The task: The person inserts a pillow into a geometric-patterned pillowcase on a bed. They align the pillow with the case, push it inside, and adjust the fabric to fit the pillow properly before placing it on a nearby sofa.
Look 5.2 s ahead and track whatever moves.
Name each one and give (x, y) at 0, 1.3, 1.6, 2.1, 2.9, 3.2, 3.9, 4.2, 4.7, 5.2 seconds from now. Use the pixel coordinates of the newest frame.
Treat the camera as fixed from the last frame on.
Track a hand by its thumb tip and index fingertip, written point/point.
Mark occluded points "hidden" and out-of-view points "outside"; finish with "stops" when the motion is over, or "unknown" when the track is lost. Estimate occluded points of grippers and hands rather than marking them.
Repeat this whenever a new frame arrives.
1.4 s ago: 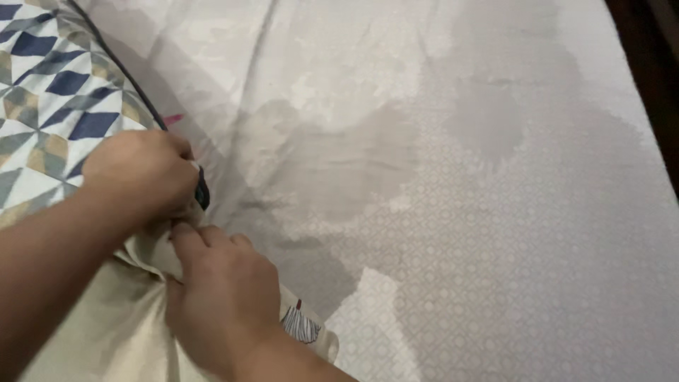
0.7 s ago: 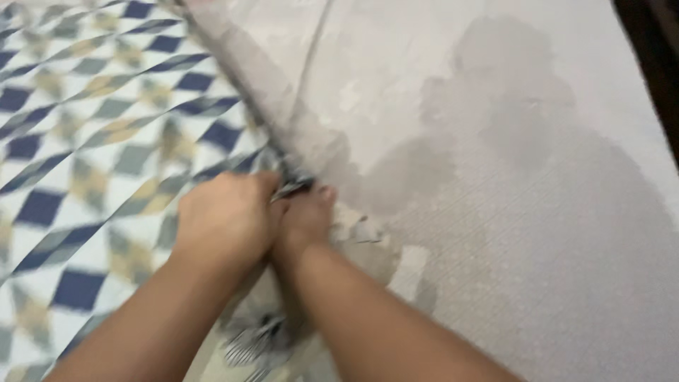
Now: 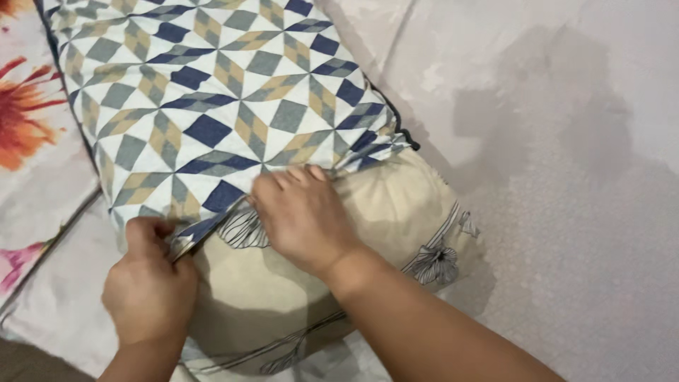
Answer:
geometric-patterned pillowcase: (217, 95) hidden outside hidden hidden hidden hidden hidden outside hidden

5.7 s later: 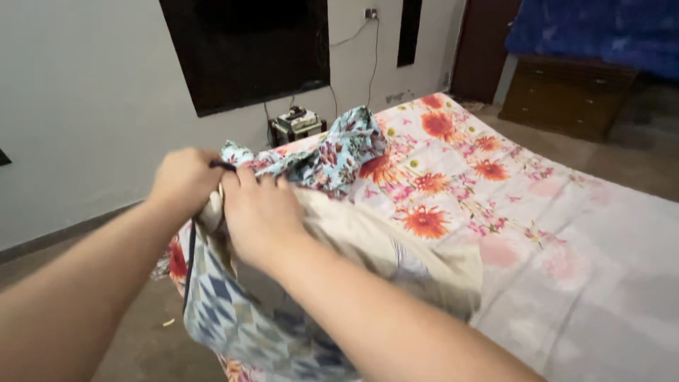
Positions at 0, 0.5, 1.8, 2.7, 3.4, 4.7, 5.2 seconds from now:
geometric-patterned pillowcase: (255, 329) (247, 314) (300, 300) (314, 291) (297, 325) (288, 204) (299, 200)
cream pillow with flower print: (355, 260) (340, 248) (261, 226) (265, 228) (243, 244) (230, 242) (230, 238)
left hand: (222, 168)/(223, 160) (217, 154)/(212, 154) (309, 147)/(306, 146) (297, 163)/(298, 155) (270, 210)/(276, 204) (264, 190)/(269, 182) (266, 178)/(283, 174)
right hand: (228, 218)/(234, 184) (229, 226)/(229, 210) (295, 196)/(315, 160) (289, 203)/(313, 190) (268, 216)/(281, 200) (259, 278)/(262, 270) (258, 279)/(270, 251)

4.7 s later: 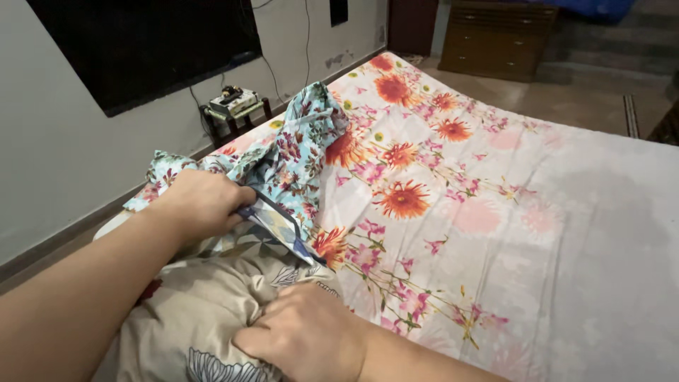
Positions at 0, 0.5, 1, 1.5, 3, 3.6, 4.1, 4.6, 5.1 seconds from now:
geometric-patterned pillowcase: (271, 228) (287, 224) (308, 339) (318, 337) (302, 336) (293, 317) (396, 185) (355, 287) (345, 275)
cream pillow with flower print: (212, 318) (211, 308) (219, 295) (257, 274) (180, 306) (154, 300) (351, 363) (337, 378) outside
left hand: (237, 217)/(241, 205) (239, 205)/(260, 194) (252, 184)/(255, 166) (273, 164)/(265, 154) (281, 218)/(285, 212) (267, 189)/(261, 190) (278, 203)/(287, 223) (315, 355)/(307, 345) (300, 381)/(263, 358)
right hand: (265, 361)/(266, 346) (262, 355)/(269, 312) (258, 245)/(264, 188) (330, 217)/(323, 222) (336, 223)/(338, 225) (275, 141)/(278, 149) (239, 227)/(236, 229) (295, 353)/(286, 350) (361, 362)/(355, 350)

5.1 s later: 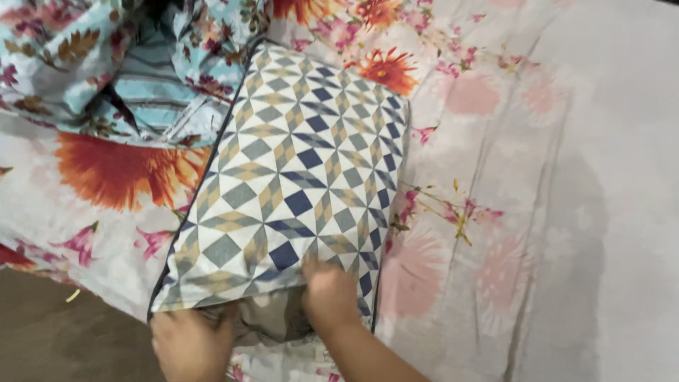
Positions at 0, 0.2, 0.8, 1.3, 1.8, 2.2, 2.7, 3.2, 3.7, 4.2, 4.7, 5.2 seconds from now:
geometric-patterned pillowcase: (292, 180) (299, 192) (331, 235) (307, 229) (285, 241) (314, 276) (312, 257) (323, 242) (381, 243) (562, 320) (577, 348) (590, 350)
cream pillow with flower print: (271, 316) (244, 329) (268, 336) (260, 312) (253, 337) (239, 346) (247, 308) (235, 309) (326, 289) outside outside outside
left hand: (238, 309)/(185, 287) (280, 336)/(284, 301) (331, 317)/(328, 282) (327, 329)/(328, 292) (333, 340)/(341, 313) (340, 325)/(341, 300) (303, 344)/(264, 315) (247, 304)/(253, 286) (351, 317)/(347, 287) outside outside outside
right hand: (314, 283)/(306, 270) (322, 270)/(316, 262) (339, 312)/(343, 314) (344, 301)/(343, 292) (374, 312)/(366, 304) outside (306, 360)/(319, 325) (277, 350)/(293, 277) (329, 363)/(363, 312) outside/(484, 376) outside outside

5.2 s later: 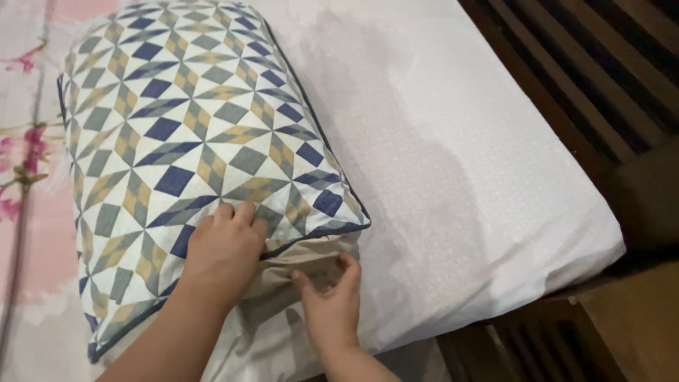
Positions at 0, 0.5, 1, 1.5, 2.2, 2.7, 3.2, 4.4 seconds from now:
geometric-patterned pillowcase: (202, 149) (199, 128) (206, 90) (175, 75) outside outside (115, 3) outside
cream pillow with flower print: (292, 271) (314, 240) (288, 244) (261, 230) outside hidden outside outside
left hand: (259, 244)/(257, 233) (306, 200)/(293, 201) (317, 122)/(298, 136) (241, 211)/(256, 187) outside/(18, 12) outside outside outside
right hand: (295, 273)/(339, 250) (313, 239)/(337, 240) (299, 221)/(350, 209) (283, 207)/(329, 171) outside unknown

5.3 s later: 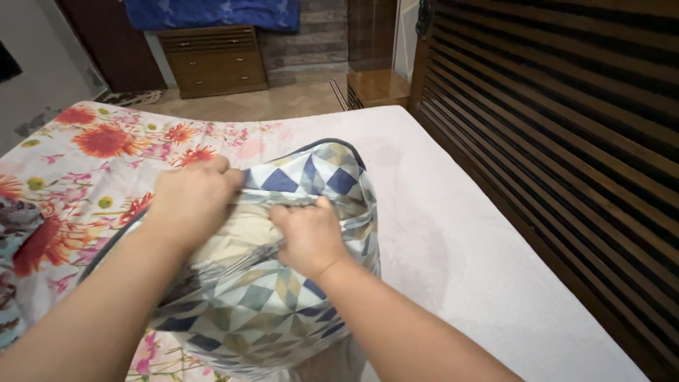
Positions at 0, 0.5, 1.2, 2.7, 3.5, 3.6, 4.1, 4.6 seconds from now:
geometric-patterned pillowcase: (271, 286) (278, 281) (302, 237) (263, 297) (257, 262) (258, 261) (254, 271) (253, 270)
cream pillow with flower print: (233, 244) (238, 219) (257, 265) (253, 234) hidden hidden hidden hidden
left hand: (224, 195)/(227, 190) (209, 201)/(204, 193) (235, 271)/(238, 263) (222, 206)/(223, 196) (194, 229)/(178, 245) (192, 201)/(175, 207) (257, 213)/(218, 195) (227, 203)/(227, 206)
right hand: (288, 245)/(280, 224) (270, 229)/(263, 172) (187, 249)/(195, 231) (267, 298)/(256, 283) (304, 225)/(309, 214) (299, 222)/(310, 216) (267, 247)/(290, 241) (202, 167)/(241, 175)

